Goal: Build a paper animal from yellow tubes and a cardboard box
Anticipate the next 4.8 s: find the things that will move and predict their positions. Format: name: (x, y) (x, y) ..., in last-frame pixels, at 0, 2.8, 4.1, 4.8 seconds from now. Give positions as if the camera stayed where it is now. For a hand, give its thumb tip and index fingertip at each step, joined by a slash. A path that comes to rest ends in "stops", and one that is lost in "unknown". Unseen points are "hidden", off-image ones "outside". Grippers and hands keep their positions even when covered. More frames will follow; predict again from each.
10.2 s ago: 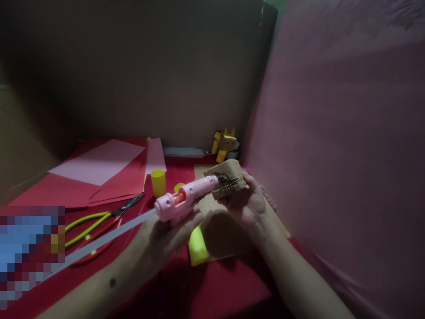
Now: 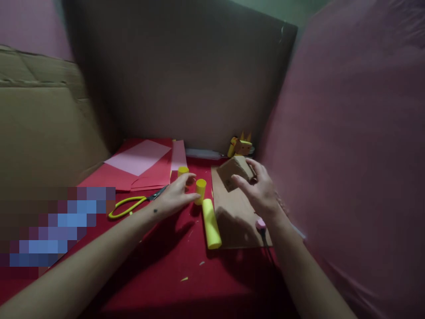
small cardboard box: (235, 173) (258, 159) (201, 177) (216, 171)
medium yellow paper tube: (183, 174) (183, 174) (193, 203) (196, 200)
short yellow paper tube: (200, 191) (200, 190) (187, 177) (187, 177)
left hand: (200, 194)/(197, 179) (194, 192)/(211, 181) (196, 223)/(194, 214) (201, 215)/(197, 212)
right hand: (235, 177)/(244, 161) (261, 160)/(272, 148) (206, 172)/(208, 168) (225, 164)/(221, 167)

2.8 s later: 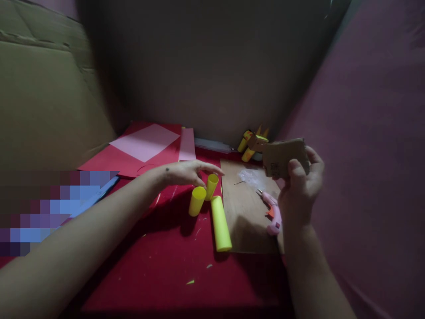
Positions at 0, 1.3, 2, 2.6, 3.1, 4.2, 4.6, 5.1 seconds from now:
small cardboard box: (285, 159) (218, 173) (233, 167) (230, 170) (242, 162) (233, 170) stops
medium yellow paper tube: (197, 201) (204, 199) (211, 196) (212, 197) (207, 187) (213, 192) stops
short yellow paper tube: (212, 186) (194, 170) stops
left hand: (205, 187)/(223, 177) (205, 221)/(203, 211) (213, 216)/(207, 210) (214, 216)/(207, 209) (212, 207)/(209, 197) (213, 207)/(211, 201) stops
right hand: (292, 162)/(304, 149) (225, 169)/(226, 164) (247, 161)/(240, 163) (240, 164)/(235, 163) (256, 159)/(249, 159) (245, 168)/(241, 156) (243, 169)/(240, 155) (242, 171)/(239, 155)

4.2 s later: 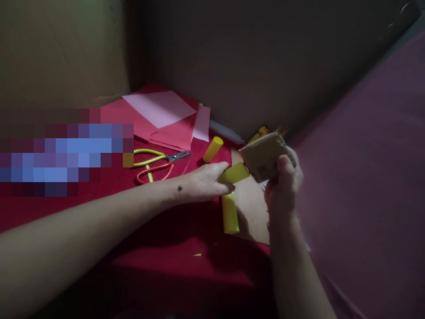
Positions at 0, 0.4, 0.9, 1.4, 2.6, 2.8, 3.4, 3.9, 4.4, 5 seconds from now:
small cardboard box: (265, 157) (264, 157) (263, 159) (263, 158) (259, 154) (254, 151) (233, 147) (233, 148) (237, 148) (236, 148)
medium yellow paper tube: (233, 175) (234, 174) (234, 174) (234, 173) (231, 169) (226, 166) (217, 170) (217, 171) (221, 171) (228, 172)
left hand: (233, 189)/(230, 183) (234, 188)/(230, 183) (234, 187)/(230, 183) (233, 187)/(228, 182) (231, 184)/(231, 172) (219, 184)/(225, 164) (198, 169)/(208, 161) (209, 170)/(217, 149) (224, 176)/(221, 138) (233, 162)/(229, 132)
right hand: (281, 158)/(277, 145) (279, 158)/(276, 144) (278, 160)/(277, 143) (277, 158)/(273, 143) (272, 154)/(265, 145) (262, 151)/(265, 140) (225, 144)/(244, 135) (230, 145)/(245, 134) (273, 140)/(254, 142) (259, 146)/(236, 153)

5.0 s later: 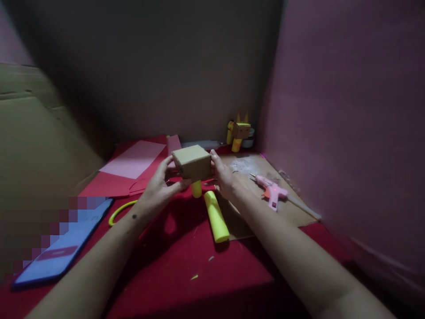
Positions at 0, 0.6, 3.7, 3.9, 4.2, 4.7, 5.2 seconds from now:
small cardboard box: (193, 163) (192, 163) (191, 160) (194, 159) (189, 161) (206, 148) (210, 150)
medium yellow paper tube: (197, 188) (196, 188) (188, 188) (189, 185) (184, 190) (197, 183) (219, 170)
left hand: (191, 179)/(181, 154) (190, 178)/(185, 155) (184, 197)/(185, 178) (183, 197)/(185, 178) (179, 196)/(182, 177) (176, 195)/(180, 178) (182, 193)/(183, 180)
right hand: (212, 150)/(199, 166) (213, 151)/(198, 166) (189, 174)/(207, 140) (191, 172)/(212, 139) (188, 176)/(205, 142) (222, 152)/(211, 145) (229, 147)/(212, 148)

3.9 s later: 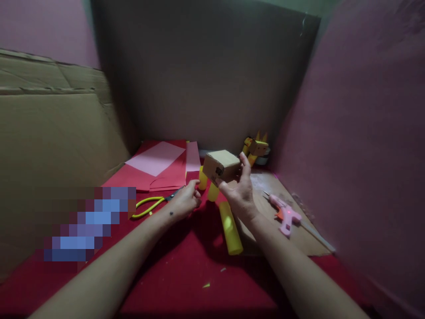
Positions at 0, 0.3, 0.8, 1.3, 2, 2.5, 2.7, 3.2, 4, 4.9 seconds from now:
small cardboard box: (222, 167) (217, 169) (233, 160) (236, 162) (250, 155) (241, 163) (233, 170) (223, 177) (238, 164) (225, 174)
medium yellow paper tube: (214, 191) (209, 195) (221, 191) (242, 182) (235, 183) (226, 190) (222, 197) (218, 202) (227, 189) (220, 198)
long yellow paper tube: (230, 229) (230, 229) (230, 229) (230, 229) (233, 231) (185, 200) (184, 182) (189, 178) (198, 213) (198, 217)
left hand: (199, 202)/(202, 184) (196, 200)/(201, 182) (194, 198)/(198, 183) (200, 198)/(201, 185) (240, 222)/(228, 218) (195, 197)/(193, 176) (188, 190)/(198, 178) (190, 181)/(199, 176) (199, 220)/(213, 207) unknown
right hand: (217, 179)/(240, 152) (215, 183)/(234, 155) (248, 166)/(238, 158) (255, 162)/(237, 160) (265, 162)/(256, 151) (254, 174)/(250, 148) (243, 183)/(241, 152) (231, 191)/(227, 158) (246, 175)/(248, 148) (228, 187)/(233, 154)

